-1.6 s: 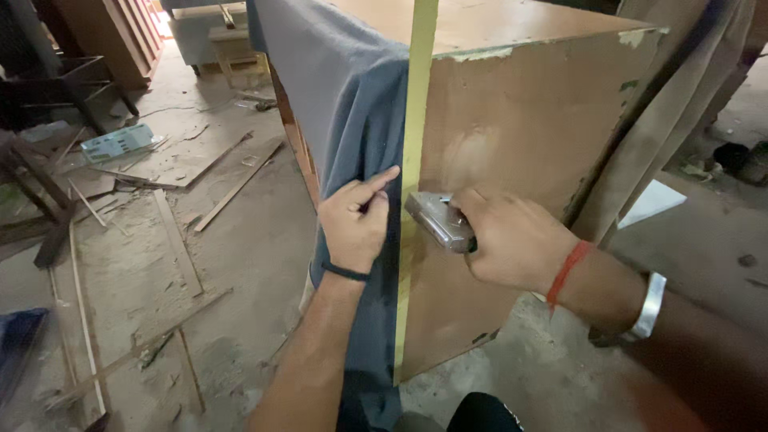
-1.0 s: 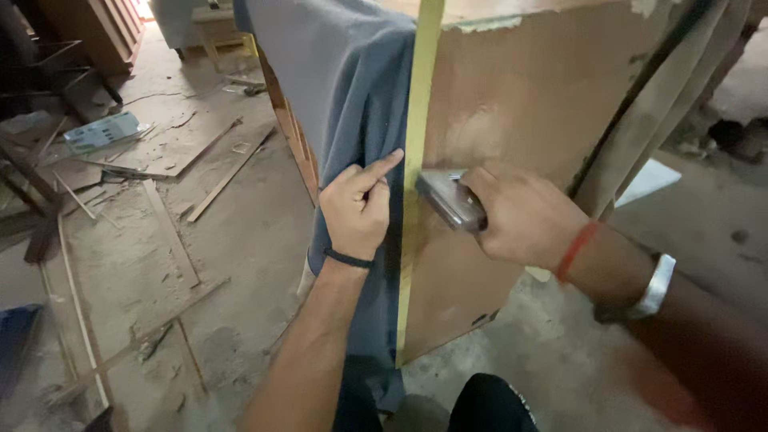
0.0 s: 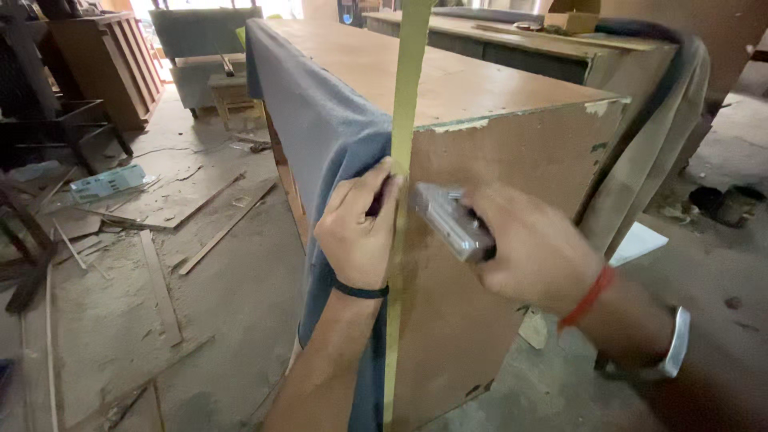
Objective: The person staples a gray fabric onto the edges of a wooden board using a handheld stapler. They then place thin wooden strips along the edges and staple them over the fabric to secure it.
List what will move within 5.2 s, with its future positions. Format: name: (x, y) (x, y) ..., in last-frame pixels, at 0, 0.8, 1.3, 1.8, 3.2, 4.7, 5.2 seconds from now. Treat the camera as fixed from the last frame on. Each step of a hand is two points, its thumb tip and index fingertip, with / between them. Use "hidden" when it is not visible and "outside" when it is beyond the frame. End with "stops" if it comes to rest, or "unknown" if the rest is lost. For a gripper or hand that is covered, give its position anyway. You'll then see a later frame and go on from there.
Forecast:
metal staple gun: (455, 222) (439, 175) (441, 189) (440, 207) outside outside outside
thin yellow strip: (400, 168) (405, 161) (408, 157) (409, 158) (384, 179) (336, 143) (326, 130)
left hand: (397, 181)/(383, 162) (383, 174)/(385, 154) (380, 177)/(387, 154) (379, 175)/(386, 152) (380, 202)/(371, 207) (357, 220)/(339, 214) (346, 178)/(339, 192)
right hand: (482, 255)/(465, 203) (482, 199)/(468, 166) (466, 212)/(459, 177) (459, 226)/(454, 202) (566, 283)/(532, 248) (370, 158)/(334, 150) (357, 168)/(328, 172)

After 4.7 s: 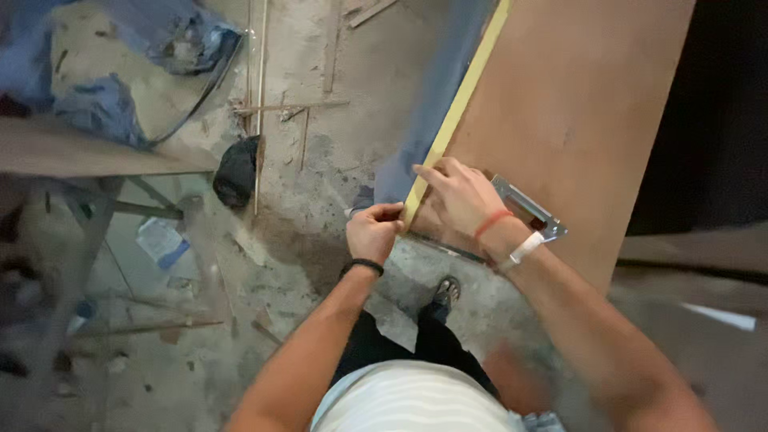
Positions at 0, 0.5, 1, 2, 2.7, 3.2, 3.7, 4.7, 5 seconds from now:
metal staple gun: (526, 210) (526, 210) (493, 214) (528, 221) (503, 210) (457, 189) (453, 198) (438, 227) (436, 233)
thin yellow strip: (438, 150) (442, 130) (441, 144) (445, 141) (446, 146) (449, 141) (447, 144) (444, 165) (440, 169)
left hand: (402, 220)/(400, 201) (410, 197)/(405, 195) (417, 185)/(412, 184) (423, 188)/(415, 187) (425, 186)/(418, 188) (427, 184)/(421, 184) (414, 211)/(412, 204) stops
right hand: (435, 198)/(421, 170) (435, 181)/(415, 169) (474, 224)/(491, 214) (424, 213)/(440, 177) (495, 244)/(520, 219) (457, 209)/(474, 214) (464, 223)/(473, 223) (442, 240)/(459, 240) (443, 264)/(459, 257)

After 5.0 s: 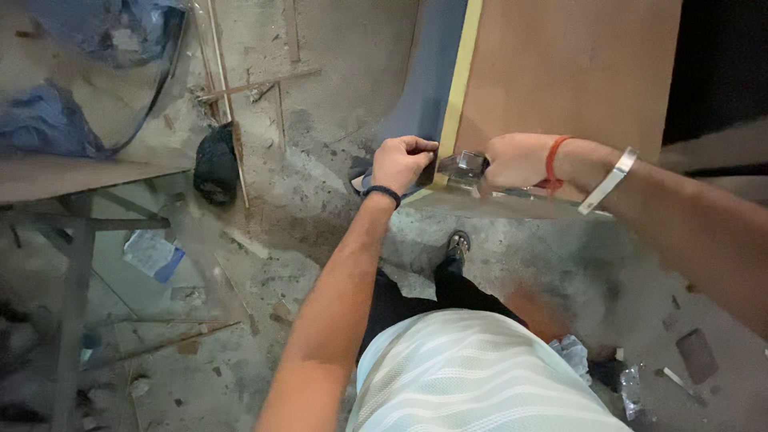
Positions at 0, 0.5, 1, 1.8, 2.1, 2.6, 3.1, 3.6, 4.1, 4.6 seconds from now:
metal staple gun: (470, 168) (466, 177) (537, 131) (558, 60) (561, 72) outside outside outside outside outside
thin yellow strip: (455, 102) (456, 97) (465, 55) (446, 82) (451, 85) (459, 82) stops
left hand: (430, 153)/(434, 144) (431, 152)/(434, 143) (471, 111)/(471, 100) outside outside outside outside outside outside outside
right hand: (483, 199)/(495, 190) (465, 197)/(479, 185) (526, 154)/(550, 133) (517, 112)/(550, 56) (527, 120)/(554, 68) outside outside outside outside outside

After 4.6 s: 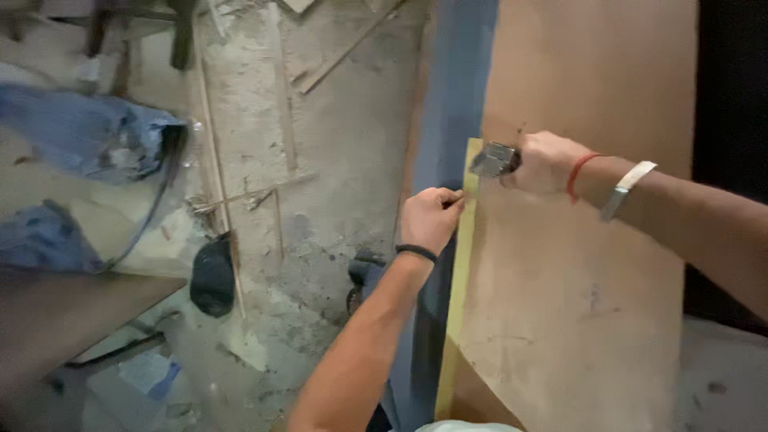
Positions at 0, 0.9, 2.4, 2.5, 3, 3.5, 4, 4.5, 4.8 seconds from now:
metal staple gun: (497, 161) (490, 205) (487, 254) (487, 254) (489, 254) (493, 261) (485, 273) (483, 302) (487, 297)
left hand: (461, 200)/(456, 195) (458, 220)/(453, 215) (455, 257)/(450, 251) (456, 259)/(450, 253) (459, 262)/(455, 260) (461, 278)/(454, 256) (458, 280)/(456, 260) (448, 278)/(455, 250) (450, 281)/(456, 251)
right hand: (517, 185)/(532, 188) (522, 220)/(527, 217) (524, 274)/(534, 274) (520, 272)/(537, 273) (517, 276)/(534, 273) (525, 291)/(523, 274) (510, 296)/(522, 294) (529, 326)/(530, 324) (509, 317)/(523, 316)

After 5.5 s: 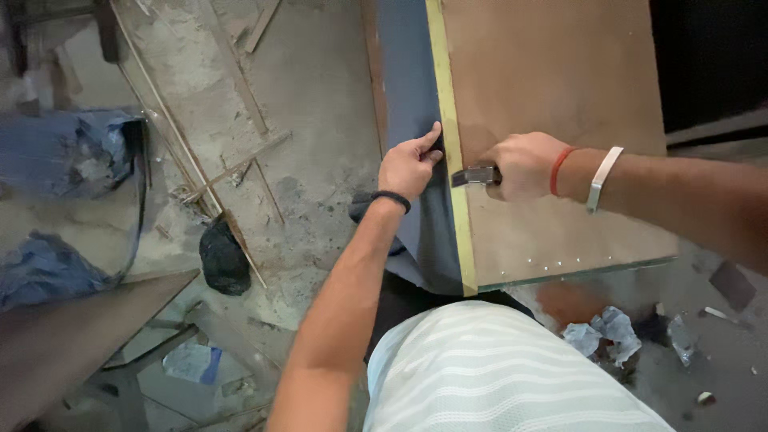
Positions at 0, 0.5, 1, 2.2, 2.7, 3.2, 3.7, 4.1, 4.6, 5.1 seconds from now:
metal staple gun: (479, 176) (482, 205) (491, 217) (500, 202) (514, 229) (504, 234) (712, 306) outside outside outside
left hand: (440, 153)/(441, 125) (441, 153)/(440, 122) (438, 160)/(439, 129) (423, 154)/(435, 135) (470, 140)/(481, 137) (511, 149)/(513, 146) (533, 115)/(533, 108) (762, 130)/(761, 126) outside outside
right hand: (496, 188)/(492, 178) (515, 214)/(522, 211) (520, 235)/(514, 218) (486, 236)/(493, 196) (504, 278)/(502, 226) (496, 270)/(497, 235) (678, 328)/(724, 298) (756, 308)/outside outside outside

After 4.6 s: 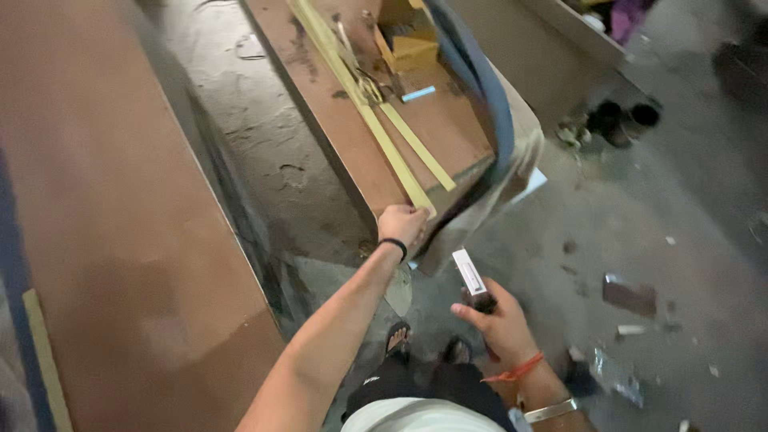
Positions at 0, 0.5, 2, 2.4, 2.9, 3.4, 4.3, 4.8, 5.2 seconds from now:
metal staple gun: (474, 283) (449, 220) (234, 391) (179, 355) (179, 381) (116, 373) outside (48, 414) (66, 405)
thin yellow strip: (362, 108) (363, 82) outside outside outside outside outside outside outside
thin yellow strip: (362, 108) (361, 83) (6, 381) (22, 313) (20, 307) (8, 330) stops
left hand: (431, 204)/(430, 221) (384, 190)/(386, 202) (168, 391)/(169, 376) (162, 357)/(164, 346) (143, 343)/(152, 322) (106, 285)/(116, 273) (68, 345)/(90, 339) (80, 350)/(95, 343) (71, 351)/(88, 345)
right hand: (456, 307)/(463, 290) (444, 246)/(445, 237) (231, 431)/(240, 387) (163, 386)/(186, 345) (155, 411)/(189, 376) (81, 402)/(128, 385) outside/(29, 431) (39, 399)/(59, 411) (66, 390)/(69, 410)

